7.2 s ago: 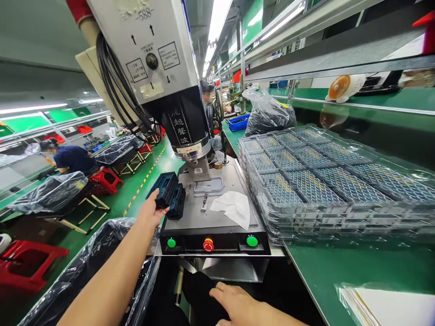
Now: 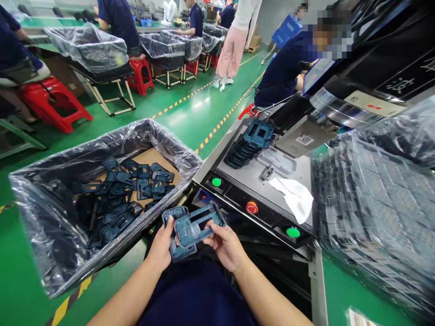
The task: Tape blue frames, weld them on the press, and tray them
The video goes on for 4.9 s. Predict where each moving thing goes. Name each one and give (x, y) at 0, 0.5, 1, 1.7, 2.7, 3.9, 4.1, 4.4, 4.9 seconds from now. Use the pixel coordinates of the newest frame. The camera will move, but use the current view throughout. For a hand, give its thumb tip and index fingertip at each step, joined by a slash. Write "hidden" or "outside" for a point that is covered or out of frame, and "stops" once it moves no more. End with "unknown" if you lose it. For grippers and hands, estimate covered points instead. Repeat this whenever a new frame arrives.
bunch of blue frames: (192, 230) (191, 225) (185, 230) (186, 236) (191, 235) (187, 255) (190, 266) (189, 264) (178, 268)
right hand: (210, 223)/(208, 226) (210, 221)/(210, 223) (188, 239)/(182, 255) (186, 246)/(196, 221) (184, 232)/(191, 225) (194, 242)/(192, 234) (197, 243)/(188, 241) (207, 282)/(184, 240) (193, 242)/(184, 258)

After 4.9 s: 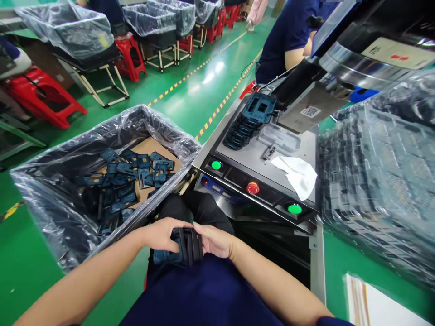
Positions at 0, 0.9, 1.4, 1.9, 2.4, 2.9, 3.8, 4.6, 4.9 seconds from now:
bunch of blue frames: (181, 247) (196, 239) (197, 236) (198, 237) (197, 236) (198, 237) (190, 216) (188, 224) (190, 222)
left hand: (179, 250)/(198, 231) (193, 224)/(203, 223) (197, 228)/(204, 225) (196, 225)/(203, 226) (197, 226)/(203, 228) (199, 226)/(204, 229) (197, 224)/(197, 207) (183, 226)/(186, 202) (179, 221)/(188, 201)
right hand: (194, 223)/(187, 237) (187, 225)/(186, 208) (189, 211)/(188, 206) (191, 219)/(188, 207) (194, 206)/(191, 205) (196, 205)/(191, 207) (187, 235)/(201, 196) (183, 253)/(196, 208) (188, 243)/(198, 203)

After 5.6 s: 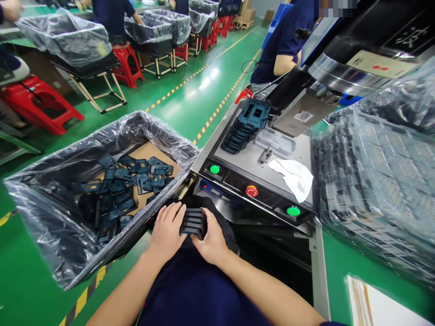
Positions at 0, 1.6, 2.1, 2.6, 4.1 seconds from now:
bunch of blue frames: (193, 223) (176, 230) (173, 233) (176, 231) (207, 211)
left hand: (181, 227)/(187, 206) (168, 217)/(187, 211) (166, 221)/(184, 208) unknown
right hand: (196, 234)/(199, 210) (178, 273)/(173, 233) (197, 257)/(196, 267) (191, 244)/(194, 227) (219, 215)/(215, 207)

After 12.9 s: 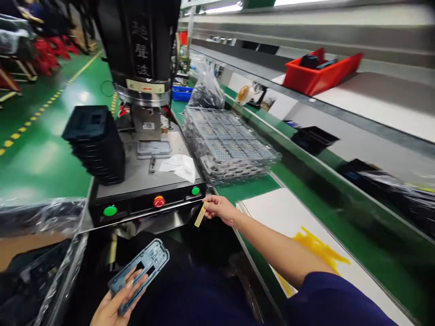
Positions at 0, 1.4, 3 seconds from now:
single blue frame: hidden (129, 269) (162, 154)
yellow tape strip: (200, 215) (134, 274) (159, 159)
right hand: (203, 206)/(203, 203) (145, 252)/(144, 258) (169, 163)/(169, 149)

